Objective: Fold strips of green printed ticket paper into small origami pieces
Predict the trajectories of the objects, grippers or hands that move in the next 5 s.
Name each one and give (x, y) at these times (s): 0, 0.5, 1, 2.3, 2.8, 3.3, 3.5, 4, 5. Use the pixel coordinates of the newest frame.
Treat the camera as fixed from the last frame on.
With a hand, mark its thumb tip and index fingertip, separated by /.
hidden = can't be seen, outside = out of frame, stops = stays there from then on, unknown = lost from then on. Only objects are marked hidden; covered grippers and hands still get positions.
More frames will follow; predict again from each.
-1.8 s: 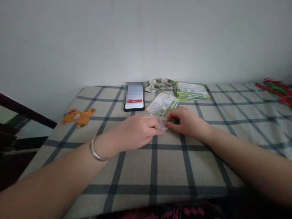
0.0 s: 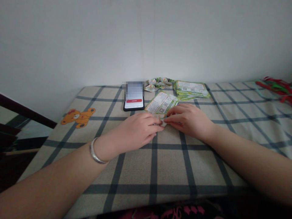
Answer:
left hand: (156, 133)/(163, 130) (155, 133)/(162, 130) (155, 133)/(162, 131) (154, 136)/(163, 132) (154, 136)/(162, 133) (155, 135)/(161, 132) (154, 136)/(160, 132) (154, 136)/(158, 133) (148, 125)/(145, 126)
right hand: (168, 122)/(164, 122) (170, 129)/(168, 129) (170, 128)/(167, 130) (177, 120)/(172, 121) (177, 121)/(176, 122) (170, 128)/(170, 130) (174, 123)/(175, 125) (170, 128)/(170, 129) (167, 132)/(165, 134)

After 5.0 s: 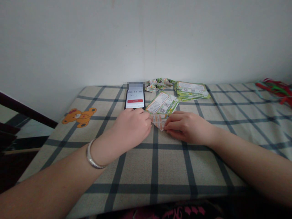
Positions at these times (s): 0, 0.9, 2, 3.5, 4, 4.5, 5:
folded green printed paper: (160, 121) (163, 121) (165, 123) (164, 130) (162, 130) (162, 126) (161, 125)
left hand: (150, 125)/(147, 126) (156, 134)/(162, 128) (158, 134)/(161, 128) (155, 126)/(157, 125) (155, 127)/(159, 126) (160, 130)/(161, 127) (158, 134)/(157, 128)
right hand: (168, 132)/(167, 134) (171, 125)/(171, 128) (172, 119)/(168, 115) (172, 128)/(162, 122) (170, 131)/(163, 125) (167, 131)/(168, 130) (166, 133)/(170, 132)

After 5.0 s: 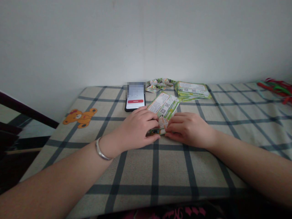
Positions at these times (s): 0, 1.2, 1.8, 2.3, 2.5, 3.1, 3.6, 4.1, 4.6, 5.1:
left hand: (159, 135)/(158, 129) (159, 132)/(153, 132) (159, 130)/(154, 131) (159, 128)/(153, 129) (159, 127)/(153, 129) (158, 127)/(154, 127) (158, 127)/(156, 128) (157, 128)/(161, 127) (157, 130)/(162, 130) (159, 131)/(163, 129)
right hand: (166, 134)/(170, 133) (169, 128)/(170, 130) (167, 126)/(167, 128) (165, 126)/(165, 126) (165, 125)/(166, 127) (164, 125)/(167, 126) (163, 126)/(166, 125) (165, 125)/(167, 124) (173, 125)/(172, 124) (174, 124)/(172, 124)

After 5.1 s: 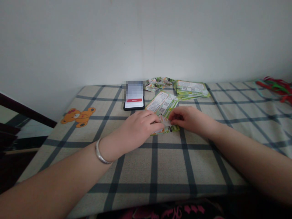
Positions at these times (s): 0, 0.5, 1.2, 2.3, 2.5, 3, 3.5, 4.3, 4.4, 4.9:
left hand: (157, 130)/(162, 127) (159, 131)/(165, 126) (158, 130)/(163, 127) (150, 127)/(155, 131) (149, 127)/(155, 132) (147, 126)/(153, 132) (145, 126)/(151, 133) (151, 126)/(157, 118) (154, 127)/(160, 115) (157, 130)/(157, 118)
right hand: (173, 122)/(170, 122) (172, 119)/(172, 120) (171, 127)/(167, 130) (180, 124)/(174, 128) (181, 124)/(177, 128) (184, 123)/(180, 128) (186, 122)/(181, 128) (173, 125)/(172, 123) (173, 125)/(172, 123) (170, 124)/(171, 125)

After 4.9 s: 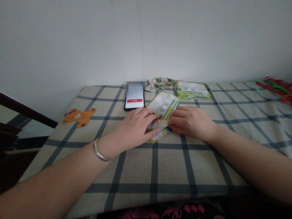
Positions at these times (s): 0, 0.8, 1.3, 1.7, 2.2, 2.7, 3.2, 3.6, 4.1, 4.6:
folded green printed paper: (160, 129) (159, 128) (159, 125) (161, 119) (161, 122) (162, 121) (161, 120) (161, 122) (162, 125) (161, 128)
left hand: (158, 131)/(157, 118) (157, 131)/(156, 120) (157, 125)/(159, 118) (157, 121)/(162, 120) (154, 122)/(160, 126) (156, 131)/(159, 126) (157, 129)/(157, 125) (155, 127)/(156, 126) (156, 127)/(160, 129) (155, 128)/(159, 131)
right hand: (170, 124)/(172, 126) (169, 122)/(164, 111) (170, 119)/(170, 117) (172, 118)/(173, 120) (172, 123)/(173, 124) (172, 124)/(172, 125) (167, 131)/(167, 129) (170, 128)/(166, 126) (170, 131)/(165, 130) (166, 134)/(164, 131)

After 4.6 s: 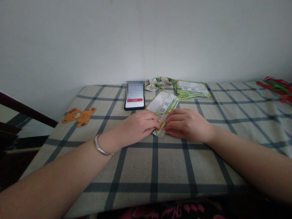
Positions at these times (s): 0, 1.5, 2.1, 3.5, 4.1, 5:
left hand: (155, 127)/(159, 130) (157, 130)/(156, 129) (155, 129)/(155, 131) (159, 127)/(157, 127) (156, 127)/(153, 126) (157, 125)/(158, 124)
right hand: (167, 132)/(164, 130) (170, 128)/(170, 127) (169, 130)/(170, 131) (163, 126)/(165, 129) (163, 125)/(165, 127) (166, 125)/(167, 124)

